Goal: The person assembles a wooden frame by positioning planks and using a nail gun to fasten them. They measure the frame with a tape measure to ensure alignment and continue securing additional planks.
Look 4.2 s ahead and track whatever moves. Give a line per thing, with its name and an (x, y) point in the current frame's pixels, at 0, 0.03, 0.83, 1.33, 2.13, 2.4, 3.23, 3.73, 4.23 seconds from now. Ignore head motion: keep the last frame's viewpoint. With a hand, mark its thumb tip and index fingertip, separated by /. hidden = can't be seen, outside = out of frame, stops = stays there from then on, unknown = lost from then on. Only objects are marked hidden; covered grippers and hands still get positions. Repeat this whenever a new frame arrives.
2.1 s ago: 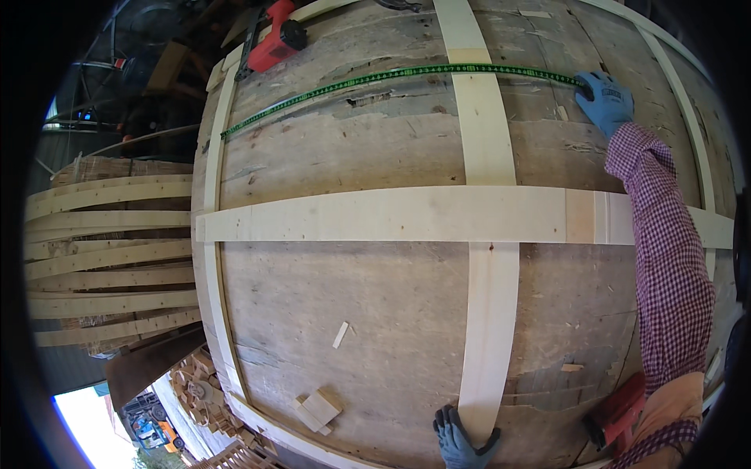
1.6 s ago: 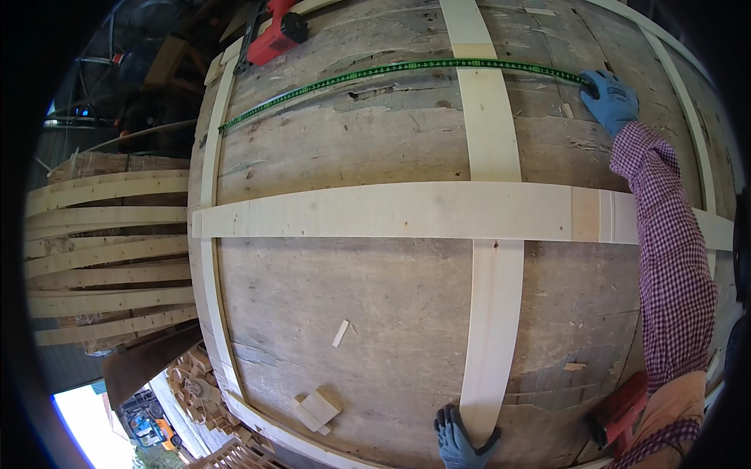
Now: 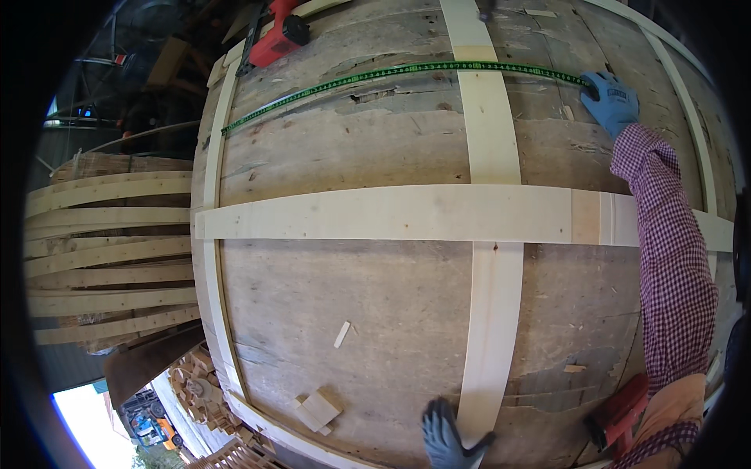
left hand: (487, 426)/(445, 401) (478, 421)/(437, 395) (462, 323)/(472, 290) stops

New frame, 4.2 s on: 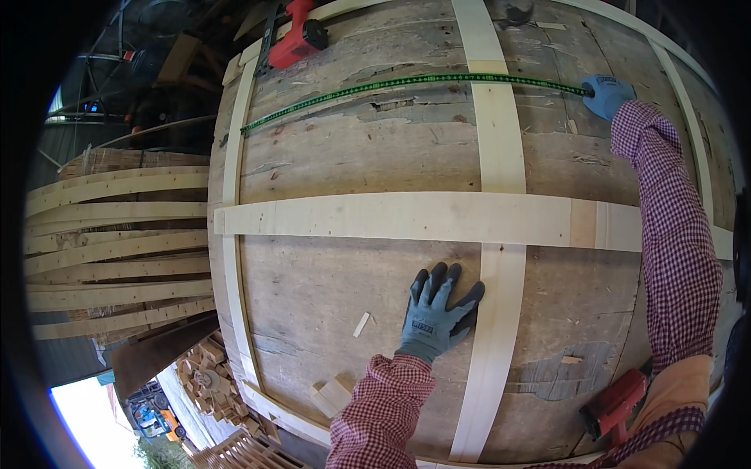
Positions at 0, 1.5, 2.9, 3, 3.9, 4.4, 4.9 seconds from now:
tape measure with green blade: (588, 90) (588, 91) (587, 91) (587, 90) (631, 387) outside (544, 452)
left hand: (471, 317)/(482, 287) (470, 316)/(481, 287) (471, 317)/(480, 288) (471, 317)/(481, 287) (468, 301)/(462, 265) outside/(421, 462) (400, 467)/(395, 454)
right hand: (588, 99)/(589, 87) (588, 98)/(588, 88) (587, 98)/(588, 92) (587, 98)/(588, 91) (619, 396)/(621, 382) outside (539, 459)/(546, 448)

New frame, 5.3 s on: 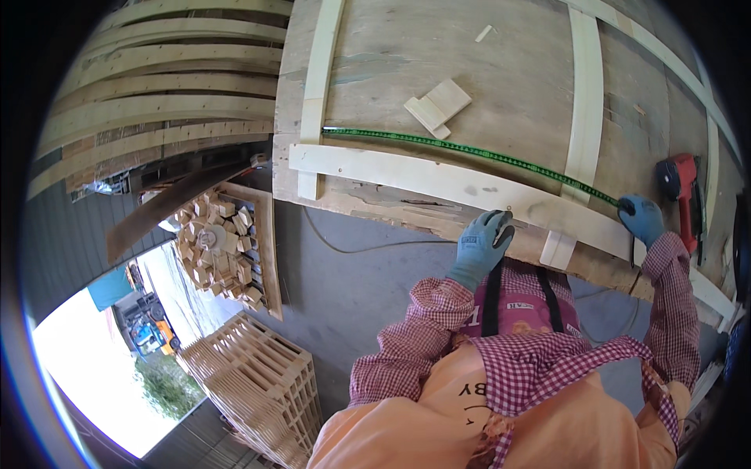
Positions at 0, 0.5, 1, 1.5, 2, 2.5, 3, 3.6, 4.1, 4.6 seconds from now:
tape measure with green blade: (625, 206) (625, 200) (620, 196) (618, 193) stops
long pale wooden plank: (587, 64) (587, 64) (587, 64) (570, 138) (570, 154) (573, 153) (575, 156) (577, 155) stops
small wooden offcut block: (438, 107) (448, 99) (460, 68) stops
left hand: (510, 229)/(506, 213) (456, 123)/(413, 84) (519, 123)/(513, 89) (563, 278)/(531, 237) (565, 271)/(534, 237) stops
right hand: (624, 212)/(624, 204) (617, 206)/(619, 199) (611, 202)/(613, 194) (610, 201)/(612, 193) (612, 198)/(613, 187) stops

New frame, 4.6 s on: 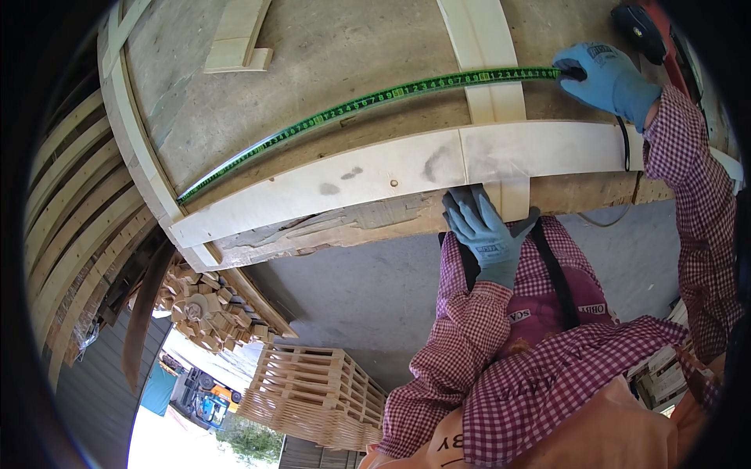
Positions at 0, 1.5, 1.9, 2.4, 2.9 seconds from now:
tape measure with green blade: (571, 73) (625, 89) (639, 91) (635, 84) (635, 84)
red nail gun: (651, 39) (651, 39) (651, 39) (643, 31) (684, 185)
left hand: (539, 208)/(472, 187) (502, 205)/(455, 184) unknown
right hand: (565, 78)/(563, 61) (591, 90)/(587, 51) (618, 75)/(644, 41) (648, 52)/(660, 30) (688, 239)/(685, 258)

